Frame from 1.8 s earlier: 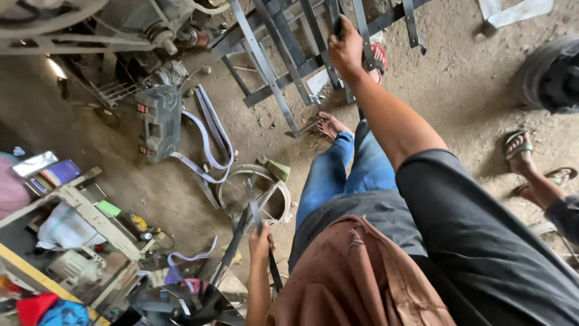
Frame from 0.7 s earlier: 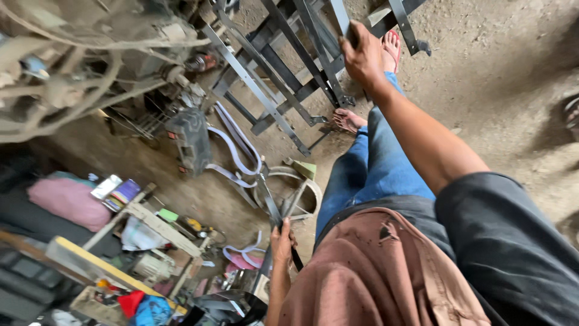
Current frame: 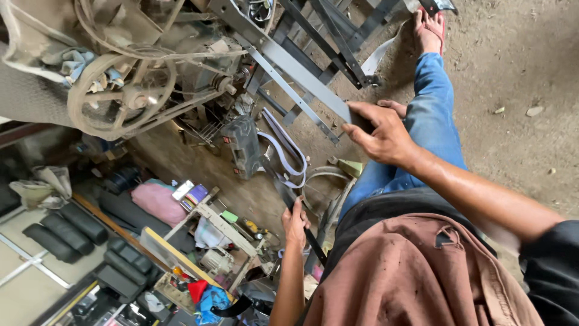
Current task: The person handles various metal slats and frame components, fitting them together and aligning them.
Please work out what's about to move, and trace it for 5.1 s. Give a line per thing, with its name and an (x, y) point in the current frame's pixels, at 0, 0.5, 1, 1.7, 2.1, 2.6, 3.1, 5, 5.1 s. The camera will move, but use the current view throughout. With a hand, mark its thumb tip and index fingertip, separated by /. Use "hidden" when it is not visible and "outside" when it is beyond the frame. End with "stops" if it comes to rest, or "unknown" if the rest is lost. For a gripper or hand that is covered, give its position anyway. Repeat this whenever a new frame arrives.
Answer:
dark flat metal bar with bent bracket end: (291, 203) (299, 201) (298, 202) (303, 187) (303, 185) (297, 195) (295, 205) (312, 201) (313, 199)
flat steel slat with hooked end: (294, 69) (311, 92) (329, 24) (366, 22) stops
flat steel slat with hooked end: (431, 5) (431, 5) (431, 5) (431, 5) outside (355, 51) (318, 90) hidden (438, 2)
left hand: (299, 198)/(304, 198) (309, 201)/(312, 204) (306, 201)/(311, 201) (313, 186)/(319, 187) (312, 183)/(318, 184) (304, 195)/(309, 194) (303, 205)/(307, 205) (320, 196)/(326, 197) (322, 194)/(328, 195)
right hand: (345, 127)/(342, 104) (350, 135)/(336, 118) (355, 62)/(343, 59) outside outside (417, 37)/(357, 68) (402, 105)/(341, 130) unknown

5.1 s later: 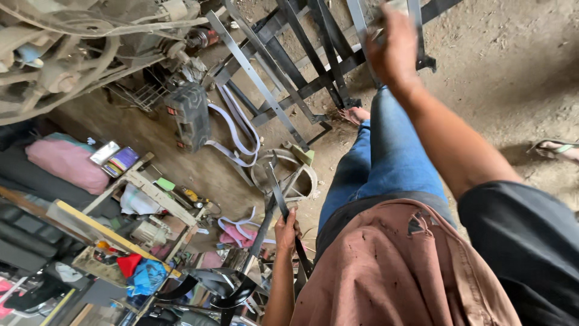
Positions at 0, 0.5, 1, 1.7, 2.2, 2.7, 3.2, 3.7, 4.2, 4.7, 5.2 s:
dark flat metal bar with bent bracket end: (284, 212) (284, 212) (281, 218) (254, 212) (262, 218) (268, 229) (264, 227) (254, 218) (253, 216) (206, 204) (218, 203)
flat steel slat with hooked end: (327, 43) (327, 43) (333, 49) (313, 93) (331, 98) (348, 103) (366, 108) stops
flat steel slat with hooked end: (361, 32) (392, 15) (404, 55) stops
flat steel slat with hooked end: (308, 47) (308, 47) (308, 47) (308, 47) (308, 47) (308, 47) (322, 76) (275, 124) (265, 140) (233, 172) (231, 192)
left hand: (293, 209)/(298, 207) (294, 210)/(298, 208) (290, 215)/(294, 212) (261, 207)/(265, 201) (269, 216)/(273, 211) (277, 229)/(280, 232) (272, 224)/(276, 220) (261, 213)/(264, 209) (261, 212)/(264, 209) (217, 196)/(218, 185) (227, 191)/(232, 182)
right hand: (373, 28)/(385, 4) (384, 22)/outside (340, 67)/(353, 67) (333, 137)/(339, 148) (352, 94)/(356, 108) (350, 80)/(360, 63) (325, 97)/(338, 111) (314, 172)/(330, 176) (310, 193)/(323, 185) (304, 216)/(319, 208) (306, 222)/(322, 214)

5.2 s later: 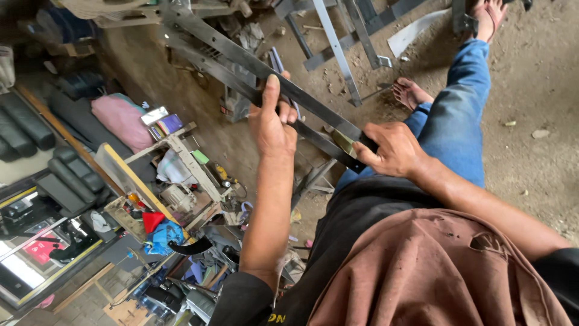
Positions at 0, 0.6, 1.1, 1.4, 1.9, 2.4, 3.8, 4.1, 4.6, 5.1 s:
dark flat metal bar with bent bracket end: (258, 98) (265, 102) (279, 105) (280, 102) (249, 85) (235, 61) (262, 125) (265, 149) (267, 157) (266, 157)
flat steel slat with hooked end: (276, 81) (283, 93) (302, 95) (305, 93) (275, 102) (260, 87) outside outside outside outside
flat steel slat with hooked end: (362, 33) (362, 33) (362, 33) (362, 33) (362, 33) (362, 33) (362, 33) (362, 33) (358, 12) (356, 9)
left hand: (271, 80)/(278, 78) (257, 89)/(267, 76) (274, 93)/(286, 81) (275, 92)/(290, 82) (273, 104)/(289, 85) (266, 98)/(285, 64) (255, 110)/(262, 100) (254, 132)/(261, 124) (256, 146)/(263, 138) (256, 146)/(262, 137)
right hand: (354, 147)/(374, 145) (386, 146)/(383, 135) (427, 86)/(402, 78) (439, 73)/(423, 62) (390, 92)/(390, 72) (385, 101)/(385, 79) (399, 44)/(400, 39) (407, 34)/(412, 25) (361, 48)/(375, 54) (363, 40)/(378, 54)

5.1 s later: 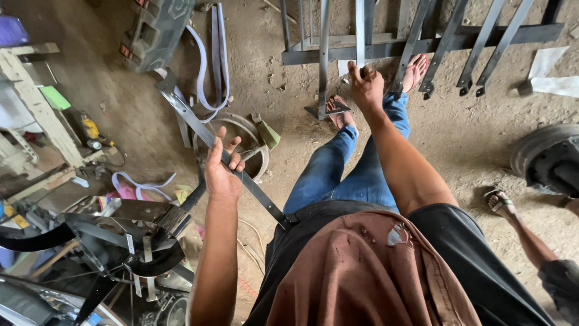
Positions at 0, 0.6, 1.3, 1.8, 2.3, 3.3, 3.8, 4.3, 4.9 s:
dark flat metal bar with bent bracket end: (224, 156) (228, 157) (238, 142) (235, 112) (311, 161) (416, 217) (456, 231) (487, 255) (489, 279)
flat steel slat with hooked end: (360, 34) (379, 40) (385, 40) (385, 40) hidden hidden hidden hidden hidden
left hand: (217, 139)/(223, 129) (222, 140)/(228, 129) (237, 130)/(238, 116) (247, 111)/(248, 99) (319, 164)/(317, 167) (406, 224)/(394, 220) (446, 235)/(444, 233) (426, 261)/(425, 250) unknown
right hand: (348, 63)/(353, 81) (361, 66)/(366, 81) (397, 147)/(399, 147) (406, 201)/(407, 198) (412, 237)/(409, 230) (367, 288)/(361, 282) (389, 302)/(383, 294) (361, 292)/(356, 288) outside

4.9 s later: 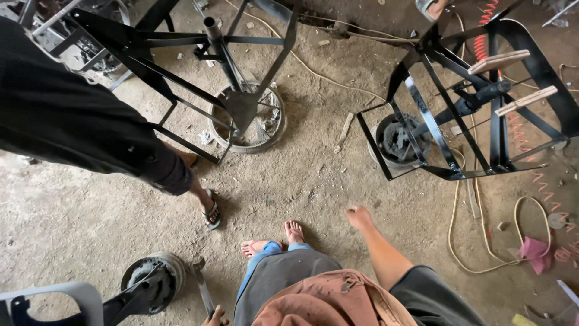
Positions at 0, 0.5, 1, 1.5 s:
dark flat metal bar with bent bracket end: outside (207, 316) outside (210, 325)
right hand: (346, 211)/(347, 210) (318, 241)/(324, 239) (179, 210)/(171, 206) (14, 213)/(6, 216)

